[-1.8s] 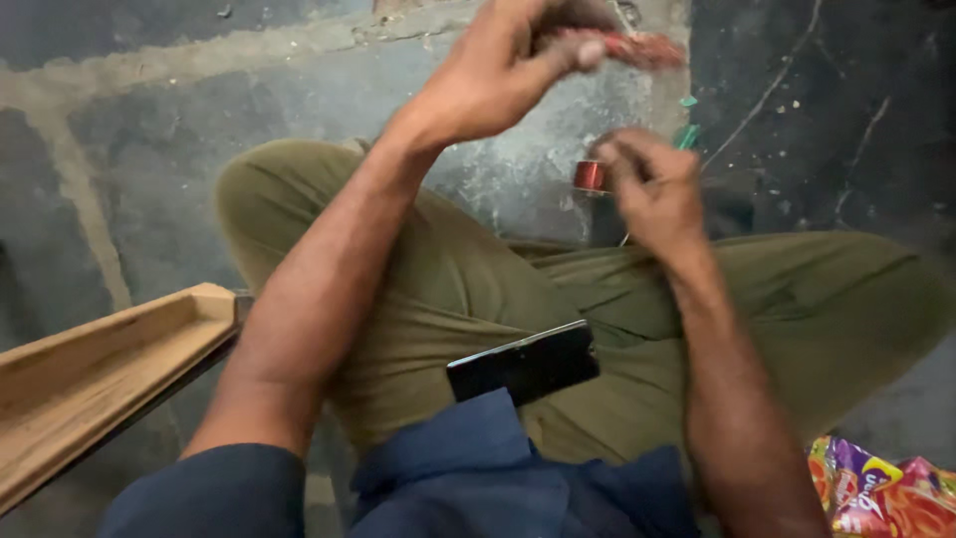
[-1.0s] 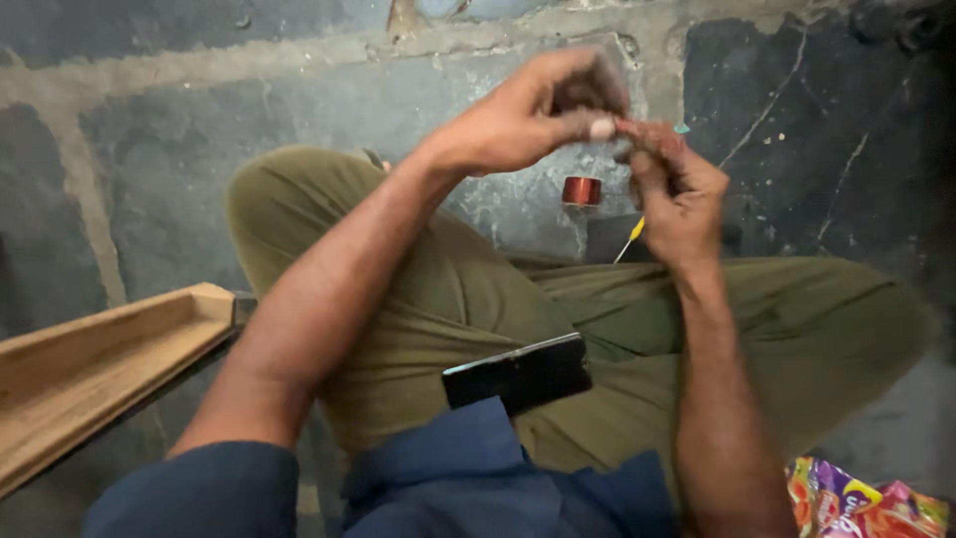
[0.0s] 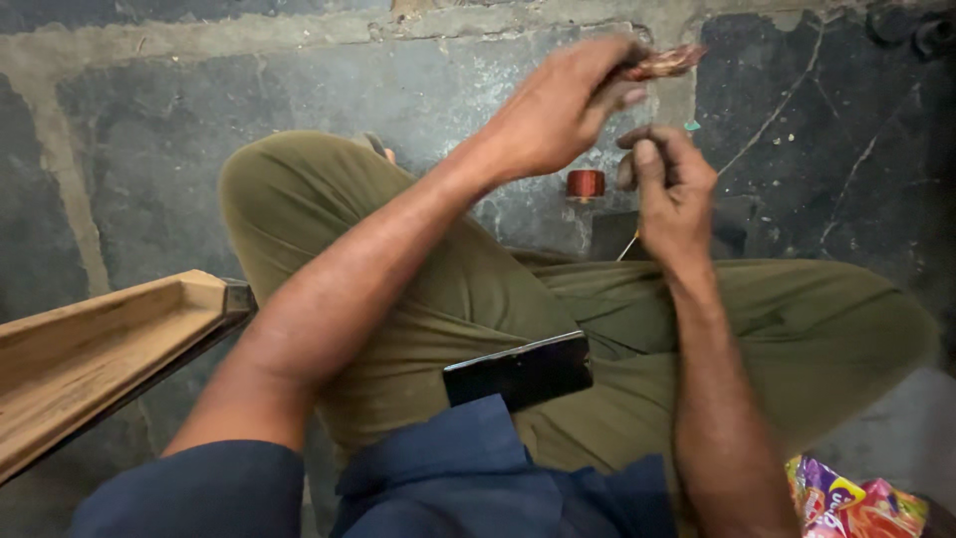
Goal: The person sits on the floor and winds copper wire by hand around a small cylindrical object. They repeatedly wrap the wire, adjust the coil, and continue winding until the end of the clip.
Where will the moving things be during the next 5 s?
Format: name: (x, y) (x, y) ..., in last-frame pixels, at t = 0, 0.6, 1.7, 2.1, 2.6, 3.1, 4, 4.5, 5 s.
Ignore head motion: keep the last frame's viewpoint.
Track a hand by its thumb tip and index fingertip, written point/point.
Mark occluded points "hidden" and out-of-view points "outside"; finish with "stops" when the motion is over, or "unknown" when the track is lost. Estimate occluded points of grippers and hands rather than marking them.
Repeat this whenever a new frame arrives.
elongated copper wire coil: (651, 67) (598, 103) (589, 200) (577, 188) (585, 218) (570, 212) (560, 190) (559, 195) (551, 180)
small spool of copper wire: (586, 184) (586, 184) (586, 184) (586, 184) (586, 184) (586, 184) (586, 184) (586, 184) (510, 236)
left hand: (634, 92)/(636, 64) (582, 115)/(599, 86) (575, 200)/(581, 169) (564, 195)/(580, 168) (575, 221)/(587, 188) (564, 234)/(575, 198) (549, 207)/(567, 182) (557, 222)/(569, 199) (555, 214)/(562, 179)
right hand: (643, 143)/(632, 139) (634, 165)/(632, 163) (696, 194)/(680, 192) (654, 208)/(642, 202) (685, 188)/(671, 186) (685, 181)/(668, 180) (648, 251)/(629, 250) (627, 260)/(610, 261) (613, 248)/(600, 248)

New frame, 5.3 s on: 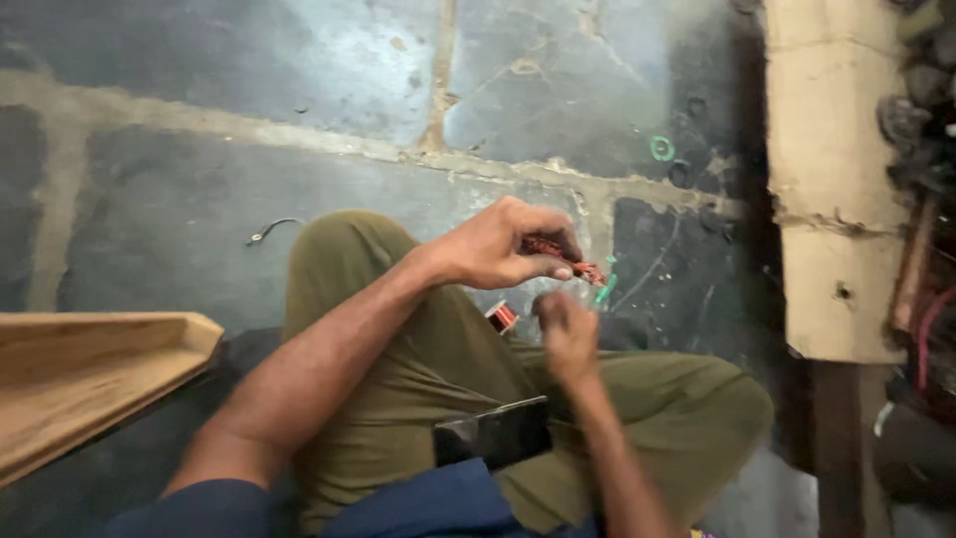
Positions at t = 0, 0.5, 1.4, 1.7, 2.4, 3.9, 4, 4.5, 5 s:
elongated copper wire coil: (565, 257) (569, 246) (574, 268) (571, 257) (559, 229) (567, 226) (566, 216) (594, 245) (654, 230)
left hand: (565, 280)/(575, 257) (570, 265)/(577, 244) (576, 283)/(585, 264) (570, 272)/(578, 256) (568, 243)/(579, 227) (570, 239)/(581, 221) (568, 230)/(578, 210) (592, 255)/(599, 217) (610, 260)/(611, 257)
right hand: (552, 291)/(543, 299) (561, 283)/(550, 297) (626, 243)/(615, 244) (596, 294)/(593, 294) (581, 245)/(573, 248) (563, 251)/(557, 250) (539, 273)/(541, 264) (603, 256)/(611, 234) (660, 242)/(662, 233)

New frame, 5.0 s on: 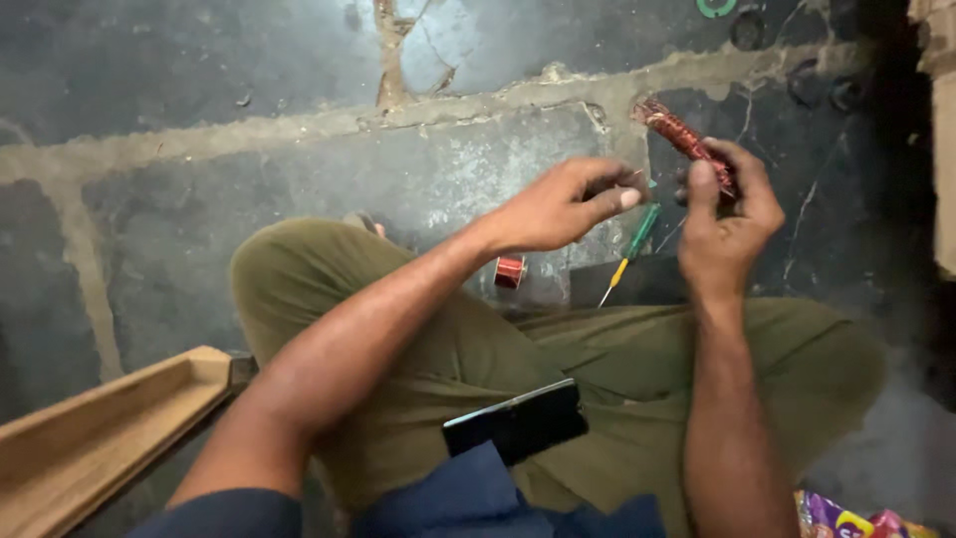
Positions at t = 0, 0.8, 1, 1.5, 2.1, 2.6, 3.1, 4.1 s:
elongated copper wire coil: (689, 143) (610, 208) (643, 197) (650, 162) (707, 156) (691, 156) (602, 139) (598, 139)
left hand: (628, 199)/(635, 191) (591, 177)/(594, 167) (599, 161)/(602, 151) (612, 165)/(630, 126) (633, 257)/(670, 197) (642, 212)/(633, 145) (599, 160)/(593, 121) (592, 161)/(583, 147)
right hand: (697, 162)/(703, 144) (634, 215)/(623, 198) (656, 208)/(625, 191) (646, 175)/(660, 142) (725, 156)/(726, 136) (716, 156)/(691, 147) (596, 186)/(604, 149) (607, 191)/(605, 206)

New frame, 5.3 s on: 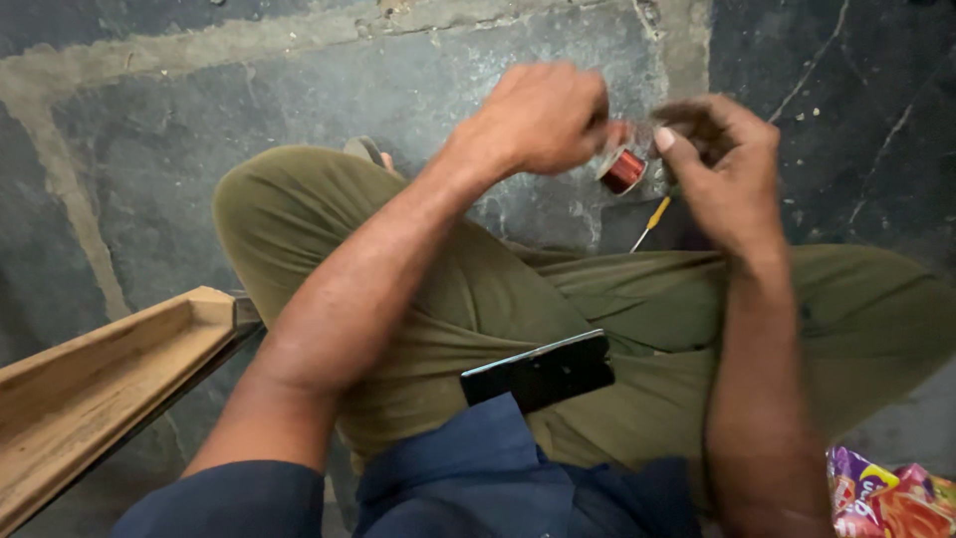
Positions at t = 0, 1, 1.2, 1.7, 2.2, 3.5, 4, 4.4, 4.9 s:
elongated copper wire coil: (612, 133) (630, 167) (598, 130) (598, 150) (642, 119) (619, 142) (647, 81) (601, 117) (612, 233)
left hand: (626, 132)/(594, 123) (622, 160)/(612, 150) (602, 125)/(592, 110) (599, 159)/(582, 128) (642, 111)/(623, 112) (616, 140)/(590, 136) (641, 78)/(613, 86) (607, 123)/(580, 111) (605, 223)/(588, 222)
right hand: (660, 134)/(660, 114) (634, 156)/(626, 157) (641, 149)/(632, 157) (638, 143)/(630, 153) (637, 127)/(626, 127) (640, 128)/(628, 140) (620, 130)/(604, 134) (641, 134)/(635, 139) (646, 177)/(625, 168)

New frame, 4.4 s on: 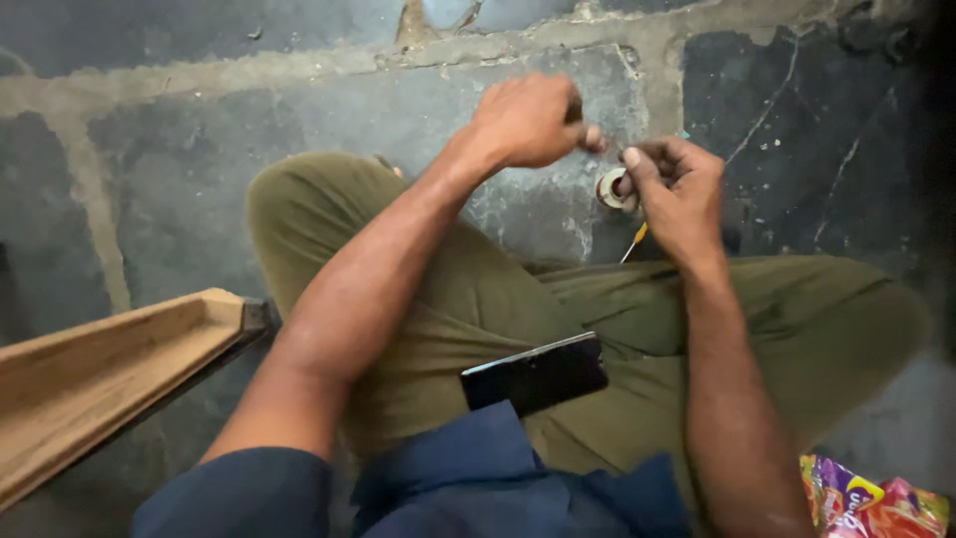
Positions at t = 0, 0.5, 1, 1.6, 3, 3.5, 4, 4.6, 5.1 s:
elongated copper wire coil: (592, 140) (603, 236) (665, 169) (671, 131) (678, 155) (631, 212) (643, 201) (690, 129) (681, 139)
small spool of copper wire: (615, 188) (615, 188) (615, 188) (615, 188) hidden (585, 99) (559, 75) (521, 85) (521, 85)
left hand: (596, 145)/(573, 136) (597, 225)/(582, 227) (651, 185)/(640, 77) (670, 175)/(673, 63) (628, 134)/(627, 125) (625, 152)/(617, 141) (631, 146)/(610, 138) (635, 166)/(635, 160) (633, 177)/(644, 160)
right hand: (627, 155)/(622, 161) (632, 187)/(613, 181) (701, 185)/(670, 176) (758, 143)/(695, 135) (684, 166)/(710, 137) (663, 194)/(670, 187) (672, 177)/(672, 180) (702, 133)/(706, 136) (698, 141)/(700, 138)

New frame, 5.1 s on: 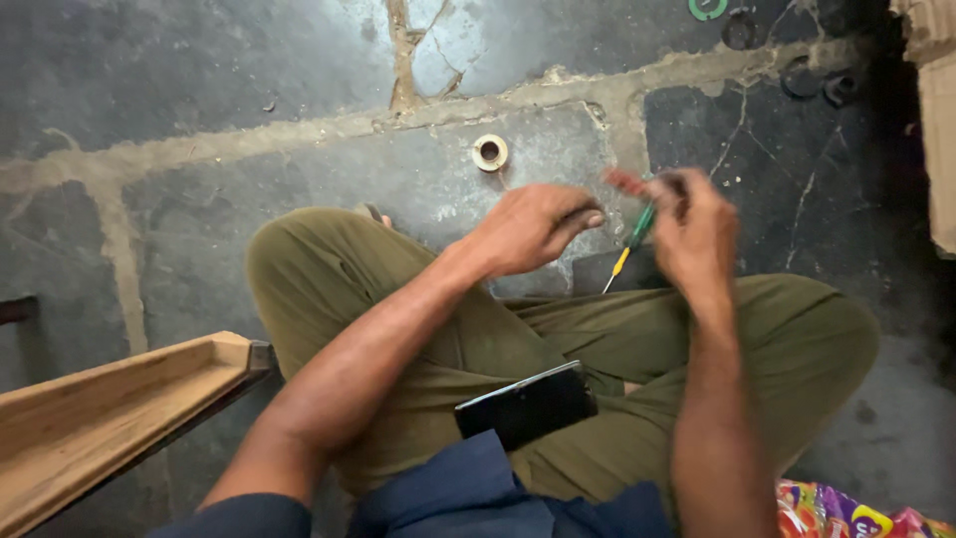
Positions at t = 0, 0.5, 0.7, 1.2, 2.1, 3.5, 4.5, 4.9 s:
elongated copper wire coil: (639, 187) (657, 175) (690, 170) (689, 183) (656, 173) (643, 269) (686, 206) (655, 174)
small spool of copper wire: (490, 152) (488, 183) (480, 200) (485, 197) (485, 197) (485, 197) (568, 244) (533, 193)
left hand: (593, 222)/(604, 207) (587, 220)/(596, 210) (585, 208)/(599, 202) (595, 206)/(607, 196) (601, 229)/(610, 219) (600, 202)/(612, 195) (593, 225)/(603, 216) (605, 242)/(624, 231)
right hand: (654, 188)/(657, 185) (662, 183)/(667, 180) (707, 180)/(691, 185) (701, 181)/(687, 190) (664, 179)/(675, 182) (663, 233)/(657, 236) (701, 191)/(683, 207) (687, 177)/(682, 185)

